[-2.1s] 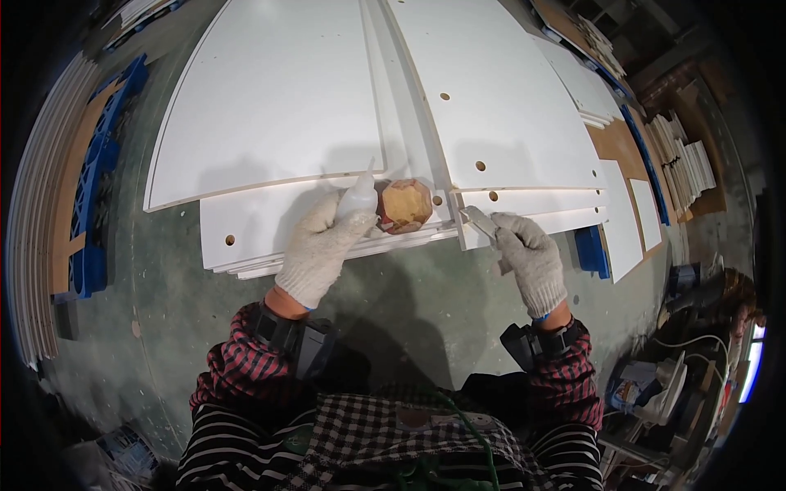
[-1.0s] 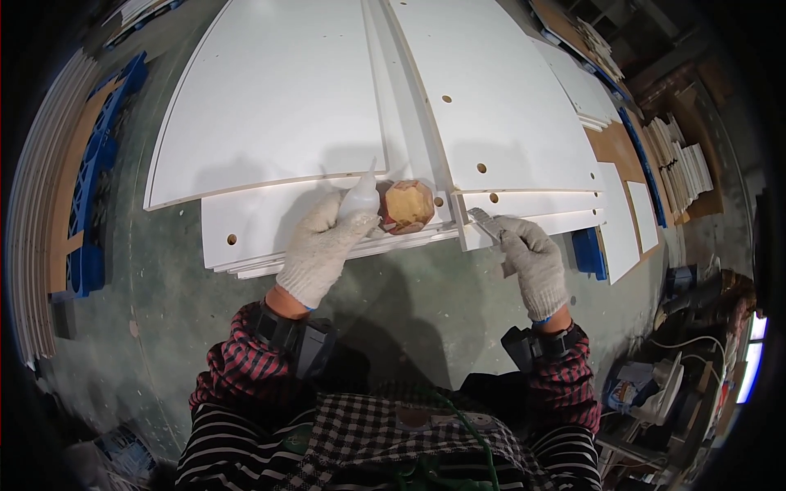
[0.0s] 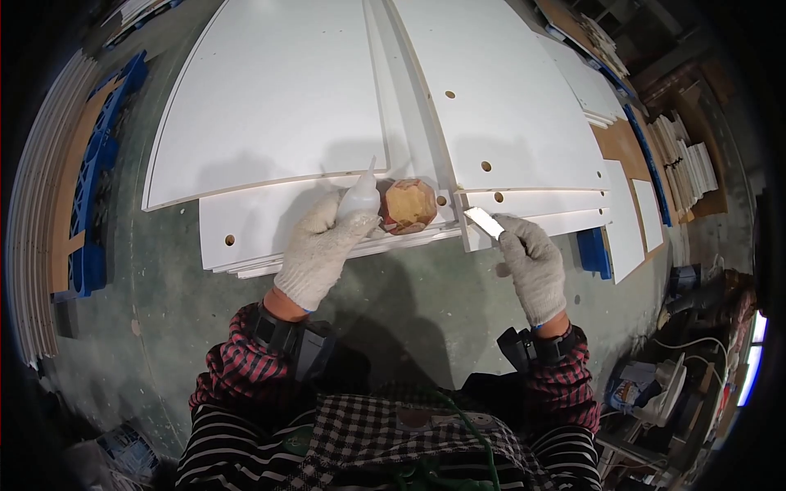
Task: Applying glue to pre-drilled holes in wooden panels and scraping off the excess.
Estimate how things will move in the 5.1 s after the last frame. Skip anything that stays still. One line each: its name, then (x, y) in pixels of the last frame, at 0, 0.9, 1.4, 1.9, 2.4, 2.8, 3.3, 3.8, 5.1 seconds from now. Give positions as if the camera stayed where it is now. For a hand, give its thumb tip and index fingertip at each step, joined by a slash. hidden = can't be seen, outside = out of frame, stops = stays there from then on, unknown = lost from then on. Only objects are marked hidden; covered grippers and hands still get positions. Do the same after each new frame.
metal scraper blade: (485, 222) (493, 221) (481, 219) (492, 212) (486, 217) (475, 214) (472, 211) (470, 209) (501, 214)
right hand: (506, 236)/(499, 223) (514, 238)/(508, 221) (502, 235)/(498, 213) (511, 230)/(506, 211) (504, 230)/(497, 220) (494, 225)/(489, 219) (491, 224)/(486, 216) (488, 220)/(482, 213) (518, 230)/(509, 217)

